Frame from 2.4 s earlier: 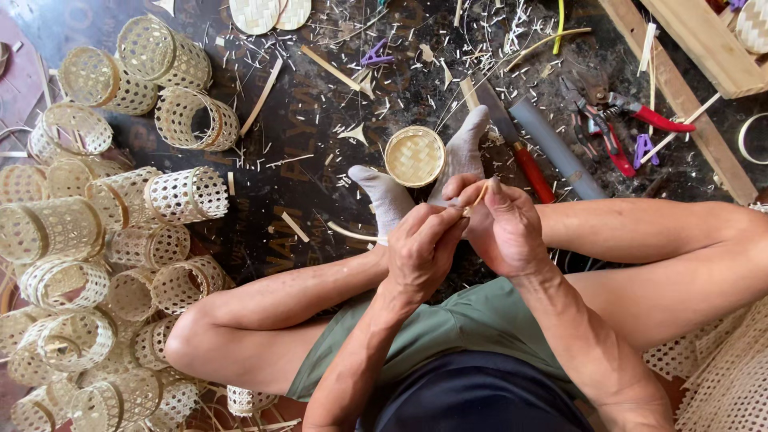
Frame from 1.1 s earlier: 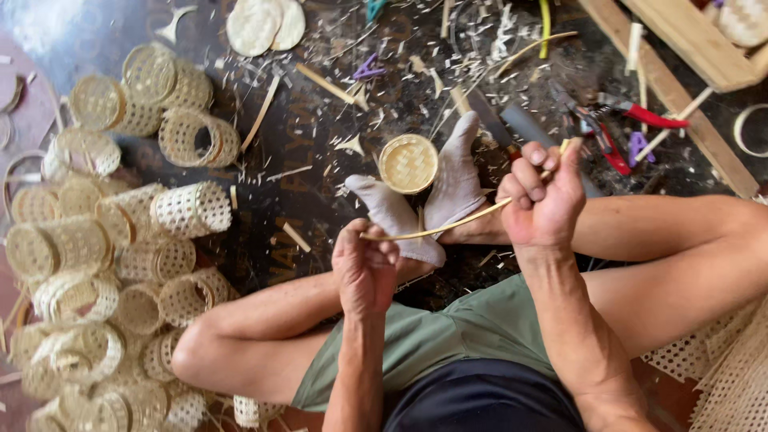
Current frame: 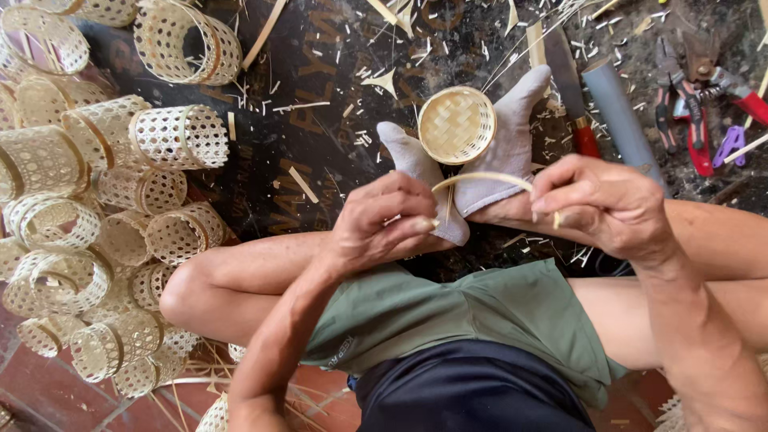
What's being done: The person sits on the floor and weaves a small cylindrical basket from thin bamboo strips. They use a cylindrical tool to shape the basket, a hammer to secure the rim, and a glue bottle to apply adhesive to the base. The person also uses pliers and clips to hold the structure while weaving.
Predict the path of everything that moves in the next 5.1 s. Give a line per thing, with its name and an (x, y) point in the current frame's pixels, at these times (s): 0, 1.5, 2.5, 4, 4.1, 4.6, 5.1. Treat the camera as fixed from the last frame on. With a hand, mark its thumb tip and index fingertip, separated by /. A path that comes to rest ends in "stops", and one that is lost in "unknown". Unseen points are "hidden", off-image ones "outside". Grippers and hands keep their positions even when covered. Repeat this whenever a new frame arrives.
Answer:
small woven bamboo basket: (456, 125) (456, 125) (456, 125) (438, 162) (440, 164) (441, 167) (452, 179)
thin flexible bamboo strip: (486, 176) (467, 121) (450, 127) hidden hidden hidden hidden
left hand: (430, 228)/(428, 215) (454, 166)/(445, 164) (451, 169)/(451, 169) (423, 209)/(401, 168) (425, 212)/(401, 171) (424, 215)/(400, 179) (432, 219)/(414, 194)
right hand: (562, 217)/(542, 205) (485, 195)/(502, 182) (471, 174)/(483, 172) (434, 184)/(440, 180) (433, 193)/(439, 187) (436, 177)/(432, 172) (509, 170)/(504, 150)

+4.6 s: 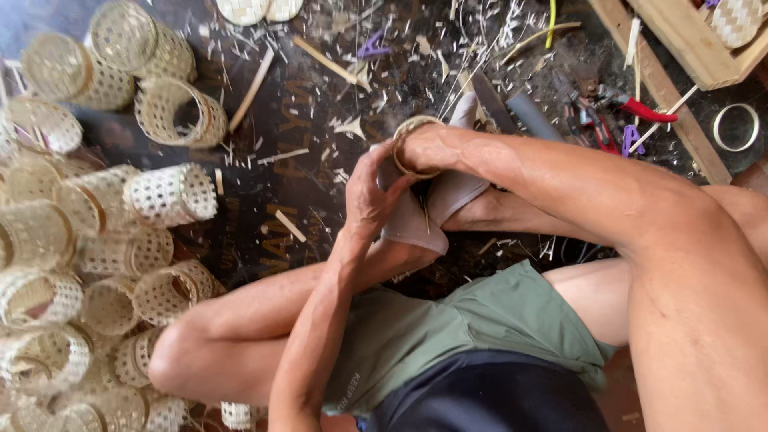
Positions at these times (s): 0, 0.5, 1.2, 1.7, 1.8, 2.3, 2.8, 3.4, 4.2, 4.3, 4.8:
small woven bamboo basket: (418, 146) (431, 138) (434, 145) (431, 143) (429, 144) (429, 147) (426, 149) (424, 148) (420, 150) (432, 151) (440, 137)
grey plastic pipe: (534, 120) (534, 120) (534, 120) (534, 120) (534, 120) (534, 120) (534, 120) (534, 120) (534, 120) (534, 120) (558, 124)
left hand: (412, 178)/(388, 141) (421, 178)/(402, 149) (420, 185)/(415, 161) (430, 187)/(414, 145) (434, 183)/(415, 145) (441, 180)/(410, 145) (433, 180)/(407, 141) (431, 181)/(405, 140) (430, 181)/(403, 144) (434, 183)/(403, 149) (446, 182)/(418, 111)
right hand: (414, 164)/(409, 162) (474, 111)/(466, 97) (467, 161)/(468, 142) (457, 167)/(445, 157) (448, 175)/(454, 171) (441, 170)/(440, 171) (431, 169)/(426, 168) (422, 163)/(414, 163) (434, 162)/(416, 162) (465, 125)/(446, 118) (534, 106)/(544, 70)

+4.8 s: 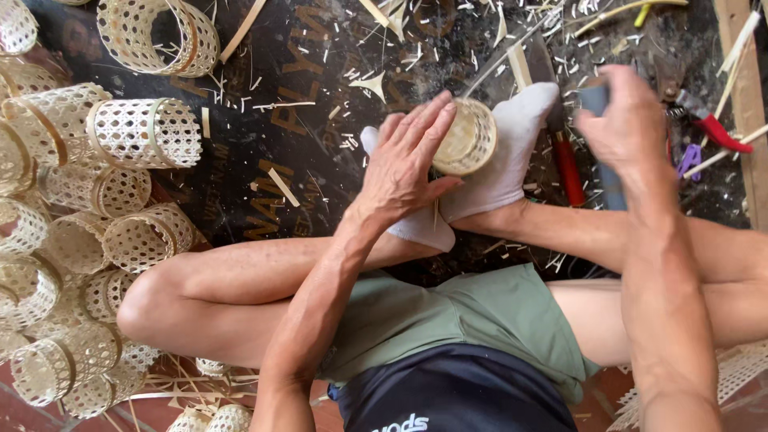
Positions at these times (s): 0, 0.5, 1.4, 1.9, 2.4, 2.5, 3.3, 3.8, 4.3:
small woven bamboo basket: (463, 137) (452, 132) (449, 129) (452, 127) (452, 133) (453, 135) (451, 139) (447, 147) (443, 143)
grey plastic pipe: (604, 144) (579, 196) (548, 184) (490, 143) (472, 146) (488, 161) (464, 172) (489, 165) (470, 161)
left hand: (457, 189)/(444, 103) (468, 178)/(428, 112) (469, 174)/(430, 110) (466, 175)/(428, 110) (470, 178)/(428, 109) (471, 181)/(428, 110) (464, 179)/(421, 109) (463, 185)/(421, 112) (463, 187)/(421, 116)
right hand: (582, 112)/(610, 70) (703, 293)/(669, 254) (619, 252)/(586, 234) (573, 151)/(524, 143) (519, 183)/(511, 141) (559, 206)/(538, 164) (524, 176)/(491, 156) (514, 145)/(488, 140) (499, 165)/(479, 153)

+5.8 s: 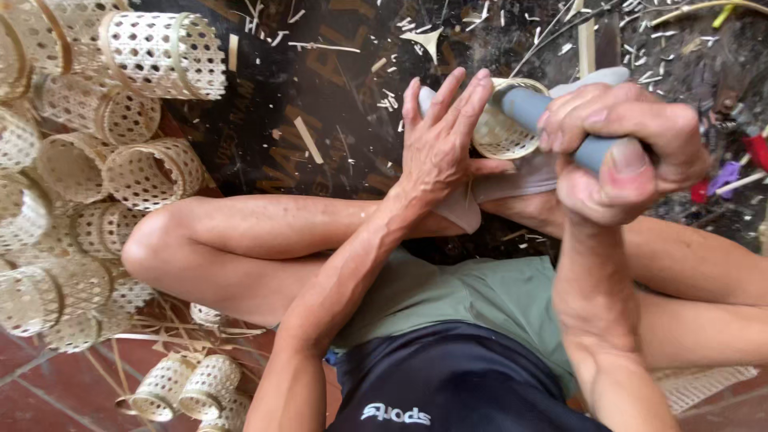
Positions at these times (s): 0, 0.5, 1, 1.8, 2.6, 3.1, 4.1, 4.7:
small woven bamboo basket: (506, 119) (512, 117) (509, 110) (507, 117) (508, 127) (607, 198) (472, 175) (440, 130)
grey plastic pipe: (564, 130) (557, 155) (537, 144) (586, 136) outside (623, 28) (657, 95) (657, 95)
left hand: (510, 164)/(484, 77) (514, 169)/(484, 78) (505, 166)/(477, 84) (511, 166)/(482, 79) (506, 174)/(486, 93) (569, 268)/(550, 218) (388, 139)/(461, 116) (349, 92)/(438, 59)
right hand: (577, 143)/(609, 127) (630, 161)/(615, 141) (602, 162)/(555, 148) (612, 150)/(618, 130) (565, 86)/(490, 73) (619, 23)/outside (531, 168)/(529, 138) outside

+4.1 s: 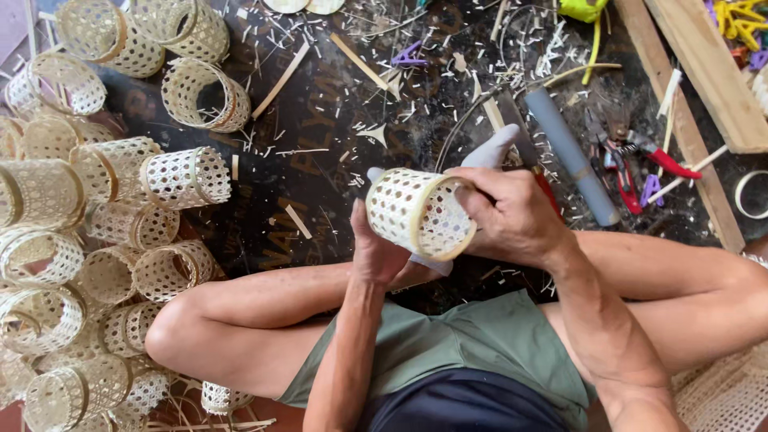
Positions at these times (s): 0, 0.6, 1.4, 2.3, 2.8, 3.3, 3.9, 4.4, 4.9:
small woven bamboo basket: (420, 214) (392, 188) (388, 228) (394, 273) (403, 262) (437, 282) (458, 302) (426, 226) (408, 221)
glue bottle with red nozzle: hidden hidden (523, 237) hidden hidden (440, 268) (501, 253) (554, 240) (505, 204)
left hand: (354, 201)/(410, 177) (320, 173)/(382, 141) (286, 227)/(363, 169) (307, 283)/(368, 204) (312, 263)/(378, 198) (372, 262)/(437, 247) (403, 279)/(472, 274) (400, 274)/(366, 200) (431, 250)/(386, 198)
right hand: (452, 196)/(444, 175) outside (511, 237)/(520, 191) (435, 311)/(423, 285) (460, 293)/(451, 263) (475, 294)/(453, 265) (488, 303)/(491, 287) (427, 229)/(426, 209) (520, 214)/(518, 195)

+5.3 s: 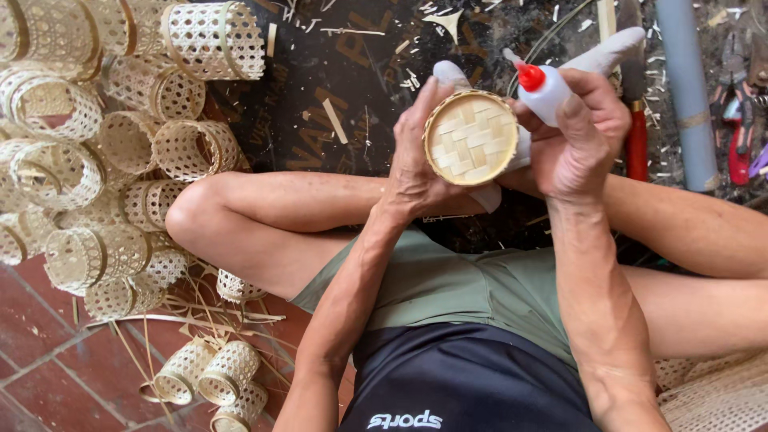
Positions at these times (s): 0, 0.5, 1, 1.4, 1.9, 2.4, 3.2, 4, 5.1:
small woven bamboo basket: (470, 139) (505, 171) (505, 177) (508, 174) (516, 193) (518, 184) (533, 198) (445, 136) hidden
glue bottle with red nozzle: (547, 95) (642, 194) (588, 245) (581, 262) (636, 249) (689, 197) (663, 175) (707, 27) hidden
left hand: (490, 170)/(452, 91) (515, 228)/(469, 112) (526, 220)/(460, 140) (524, 202)/(460, 143) (520, 230)/(483, 147) (520, 244)/(479, 131) (523, 278)/(495, 147) (471, 190)/(386, 94) (188, 366)/(188, 379)
right hand: (574, 107)/(558, 83) (654, 222)/(665, 153) (593, 277)/(599, 211) (586, 297)/(589, 235) (645, 277)/(630, 217) (669, 222)/(690, 156) (652, 198)/(674, 140) (636, 94)/(678, 36) (599, 3)/outside

